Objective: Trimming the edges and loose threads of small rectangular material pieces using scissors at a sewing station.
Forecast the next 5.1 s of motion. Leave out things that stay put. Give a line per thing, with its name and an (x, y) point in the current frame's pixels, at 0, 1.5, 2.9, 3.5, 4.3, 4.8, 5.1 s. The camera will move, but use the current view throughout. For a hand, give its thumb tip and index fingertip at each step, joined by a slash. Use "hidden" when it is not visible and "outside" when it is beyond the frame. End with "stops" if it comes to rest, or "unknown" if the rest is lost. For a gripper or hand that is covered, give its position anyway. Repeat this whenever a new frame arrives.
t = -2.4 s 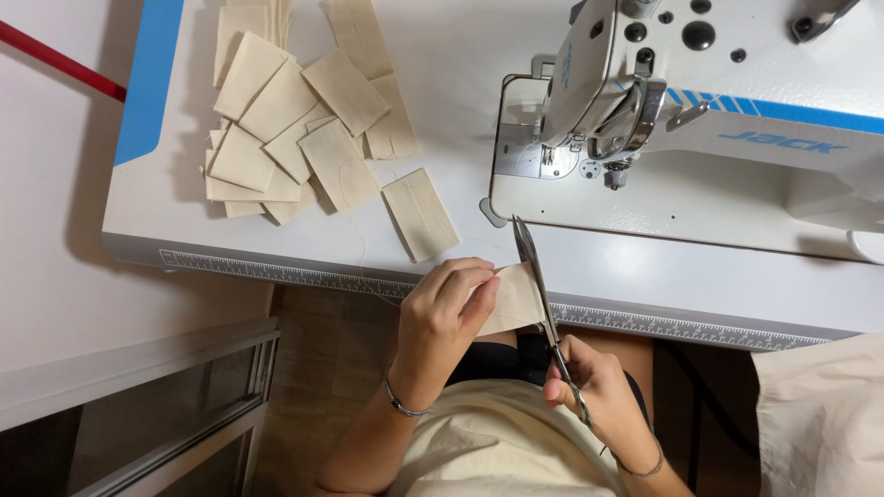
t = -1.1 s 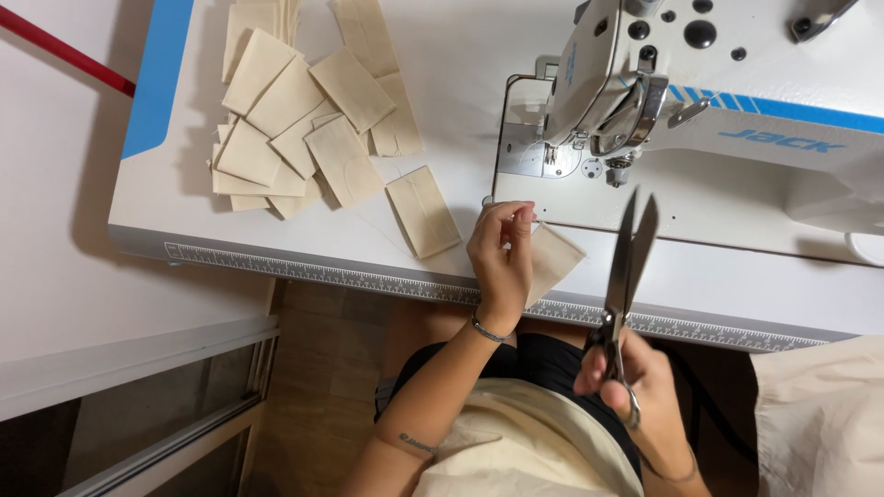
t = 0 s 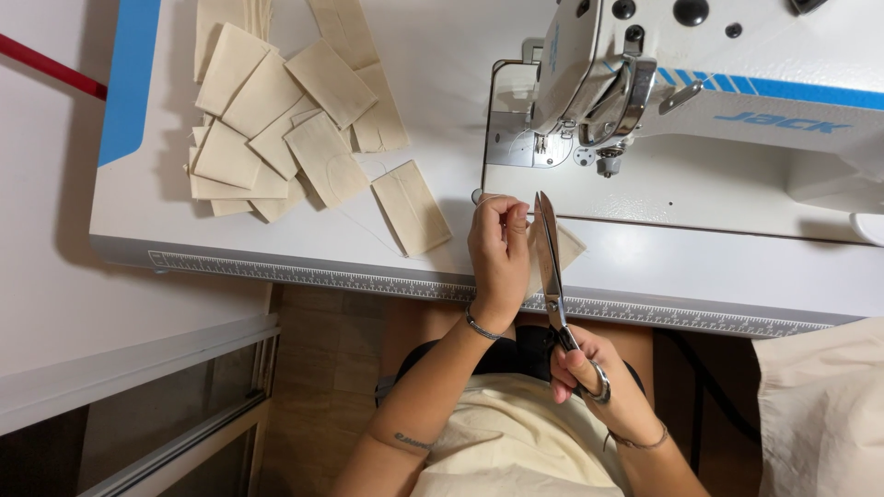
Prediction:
large metal scissors: (555, 304) (641, 286) (555, 332) (558, 323) (694, 374) (795, 407) (788, 416)
small beige fabric rectangle: (554, 253) (532, 342) (515, 325) (522, 326) (599, 316) (680, 207) (697, 177)
left hand: (517, 207)/(519, 213) (533, 341)/(491, 351) (506, 315)/(491, 327) (514, 318)/(507, 320) (499, 313)/(516, 276) (652, 241)/(642, 196) (618, 258)/(618, 229)
right hand: (567, 352)/(569, 374) (563, 325)/(596, 334) (560, 407)/(548, 374) (549, 405)/(567, 384) (641, 328)/(666, 349) (736, 325)/(748, 365) (713, 349)/(726, 378)

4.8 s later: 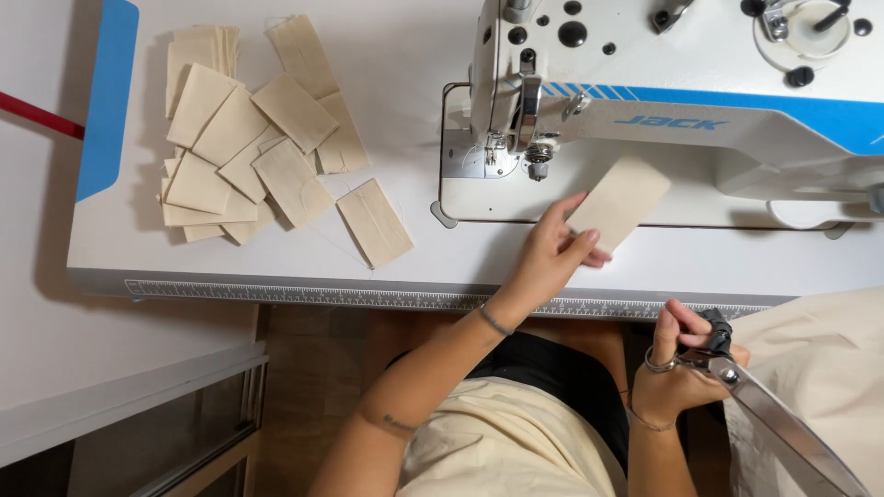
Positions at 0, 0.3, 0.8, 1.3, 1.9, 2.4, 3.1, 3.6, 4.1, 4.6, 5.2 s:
large metal scissors: (732, 378) (730, 389) (591, 340) (596, 311) (606, 301) (636, 299) (544, 314) (538, 317) (545, 321) (601, 268) (571, 316)
small beige fabric rectangle: (619, 203) (634, 178) stops
small beige fabric rectangle: (374, 222) (374, 222) (428, 263) (500, 316) (460, 268) (451, 296) (444, 250) (438, 243) (438, 242) (518, 295) (483, 325)
left hand: (595, 236)/(586, 196) (565, 253)/(563, 226) (430, 300)/(438, 294) (497, 365)/(494, 372) (478, 301)/(494, 321) (498, 320)/(504, 313) (484, 278)/(496, 270) (485, 273)/(485, 285) (479, 266)/(489, 268) (501, 330)/(488, 324) (467, 296)/(466, 305)
right hand: (675, 307)/(691, 344) (660, 332)/(675, 360) (548, 368)/(560, 368) (514, 338)/(553, 343) (526, 326)/(560, 327) (534, 304)/(559, 314) (535, 372)/(549, 352) (522, 377)/(577, 355) (528, 370)/(565, 361) (540, 299)/(568, 302) (555, 383)/(574, 353)

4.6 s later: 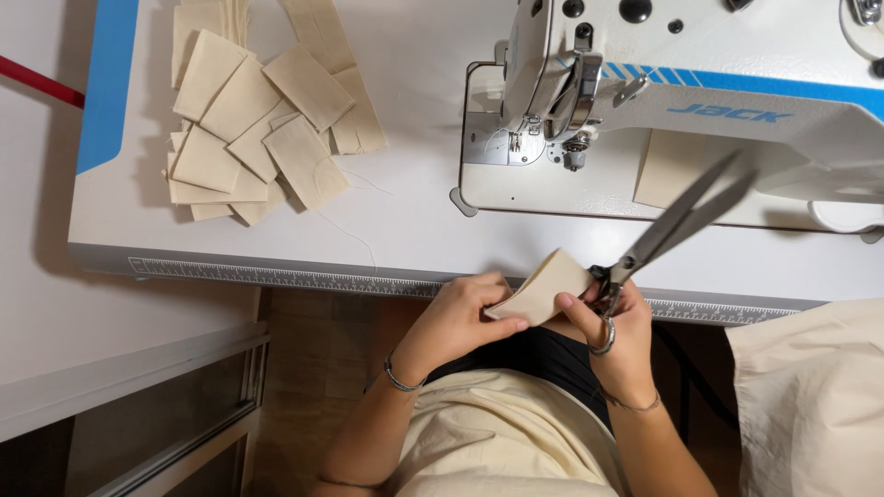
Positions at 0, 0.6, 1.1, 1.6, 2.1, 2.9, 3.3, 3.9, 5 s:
large metal scissors: (628, 265) (595, 314) (559, 313) (566, 310) (613, 340) (643, 380) (648, 368) (596, 353) (570, 320)
small beige fabric rectangle: (541, 290) (509, 322) (526, 313) (538, 306) (655, 185) (657, 161) stops
small beige fabric rectangle: (305, 163) (305, 163) (305, 163) (305, 163) (305, 163) (305, 163) (305, 163) (305, 163) (506, 335)
left hand: (523, 327)/(509, 319) (493, 291)/(490, 300) (509, 285)/(509, 293) (514, 277)/(516, 284) (638, 180)/(625, 133) (645, 182)/(659, 172) (656, 229)/(657, 191) (292, 143)/(252, 123) (500, 306)/(505, 295)
right hand: (562, 295)/(591, 299) (577, 383)/(595, 352) (537, 381)/(589, 352) (544, 364)/(590, 357) (573, 387)/(586, 367) (599, 415)/(608, 384) (605, 396)/(610, 376) (560, 388)/(564, 368) (542, 393)/(583, 345)

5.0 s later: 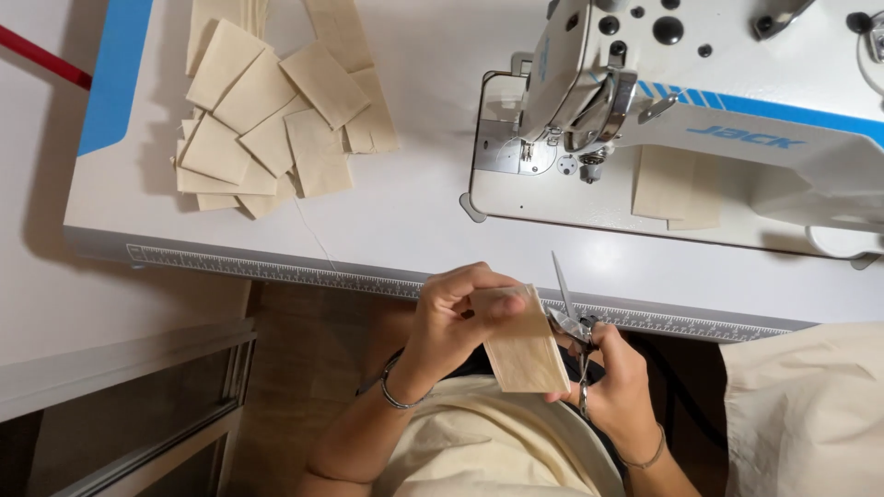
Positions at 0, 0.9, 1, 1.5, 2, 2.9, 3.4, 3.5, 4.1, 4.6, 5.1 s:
large metal scissors: (576, 329) (593, 328) (633, 329) (699, 346) (714, 337) (751, 373) (722, 383) (751, 391) (609, 369) (591, 369) (641, 297)
small beige fabric rectangle: (522, 340) (526, 330) (515, 322) (498, 307) (449, 274) (604, 288) (654, 242) (680, 197) stops
small beige fabric rectangle: (319, 152) (319, 152) (319, 152) (319, 152) (319, 152) (319, 152) (319, 152) (319, 152) (319, 152) (352, 172) (496, 293)
small beige fabric rectangle: (325, 84) (325, 84) (325, 84) (325, 84) (325, 84) (325, 84) (325, 84) (325, 84) (325, 84) (331, 90) (367, 125)
long beige fabric strip: (356, 66) (356, 66) (356, 66) (356, 66) (356, 66) (356, 66) (356, 66) (356, 66) (356, 66) (349, 61) (378, 93)
left hand: (520, 310)/(522, 300) (518, 288)/(515, 286) (507, 284)/(503, 281) (482, 269)/(480, 264) (443, 246)/(410, 213) (575, 284)/(562, 237) (643, 244)/(626, 250) (681, 208)/(649, 195) (351, 180)/(291, 170) (346, 196)/(344, 195) (489, 319)/(486, 316)
right hand: (546, 399)/(587, 354) (563, 377)/(580, 361) (586, 380)/(601, 363) (597, 343)/(639, 358) (684, 387)/(679, 380) (647, 329)/(684, 352) (658, 341)/(691, 359) (665, 345)/(698, 367) (563, 392)/(579, 383) (542, 393)/(563, 378) (575, 347)/(583, 321)

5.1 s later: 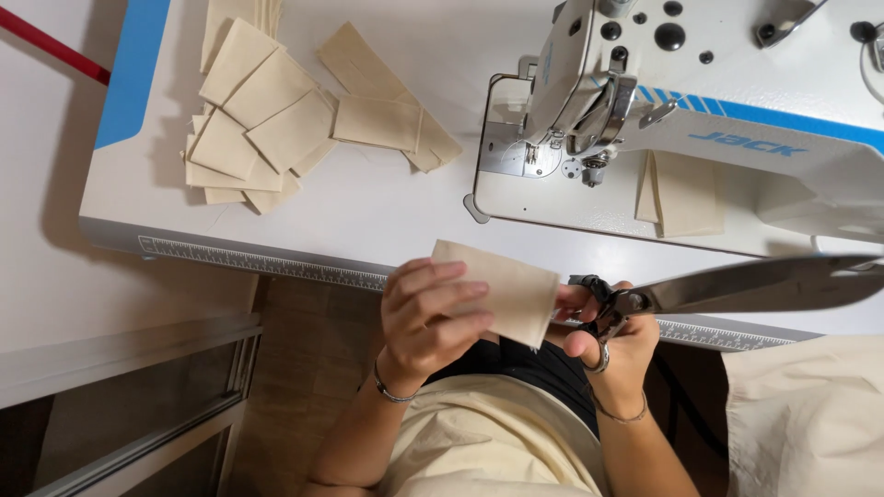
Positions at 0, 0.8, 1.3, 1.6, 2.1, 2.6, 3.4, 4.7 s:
large metal scissors: (644, 300) (730, 327) (650, 350) (650, 350) (646, 347) (682, 369) (604, 346) (552, 350)
small beige fabric rectangle: (499, 291) (585, 275) (579, 260) (589, 274) (582, 265) (688, 250) (680, 198) (680, 198)
small beige fabric rectangle: (376, 121) (380, 122) (380, 122) (380, 122) (380, 122) (380, 122) (380, 122) (512, 302)
left hand: (490, 316)/(487, 313) (586, 311)/(572, 326) (581, 306)/(571, 314) (594, 321)/(587, 314) (588, 310)/(577, 309) (659, 294)/(645, 242) (258, 236)/(228, 238) (514, 281)/(530, 256)
right hand: (575, 347)/(585, 322) (630, 319)/(649, 342) (608, 404)/(640, 376) (610, 405)/(677, 389) (610, 401)/(677, 393) (641, 414)/(655, 393) (573, 397)/(588, 379) (539, 414)/(534, 382)

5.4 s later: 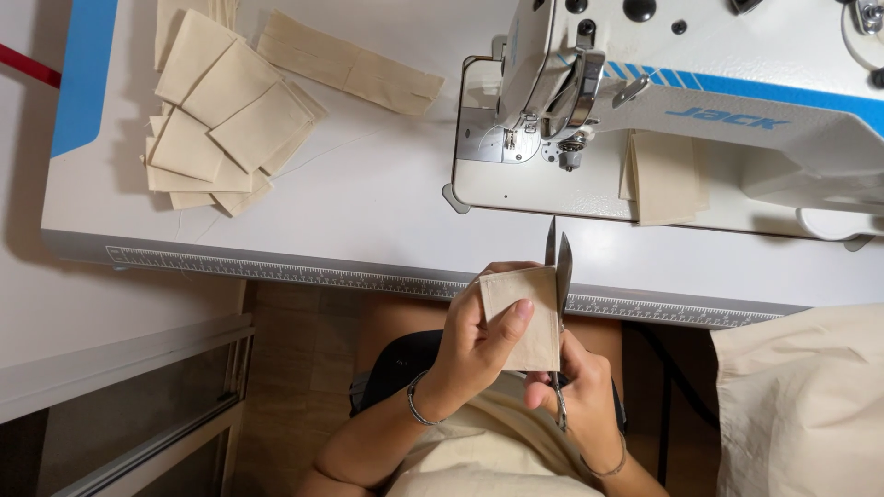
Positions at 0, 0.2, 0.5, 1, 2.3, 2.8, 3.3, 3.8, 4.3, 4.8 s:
large metal scissors: (558, 324) (558, 324) (565, 330) (568, 322) (636, 317) (592, 319) (588, 316) (655, 367) (613, 357) (586, 353)
small beige fabric rectangle: (522, 318) (522, 317) (528, 325) (532, 326) (509, 285) (475, 273) (469, 264) (648, 211) (659, 191) (659, 191)
left hand: (526, 302)/(535, 276) (526, 302)/(538, 276) (535, 311)/(548, 282) (538, 310)/(551, 283) (547, 308)/(500, 347) (515, 306)/(500, 320) (522, 299)/(531, 297) (653, 251)/(631, 241) (418, 98)/(405, 90) (289, 138)/(241, 107)
right hand: (529, 395)/(540, 376) (529, 394)/(542, 375) (539, 398)/(537, 347) (538, 393)/(548, 360) (566, 331)/(589, 345) (564, 385)/(626, 352) (558, 370)/(625, 360) (607, 405)/(611, 382) (579, 402)/(585, 382) (557, 402)/(568, 382)

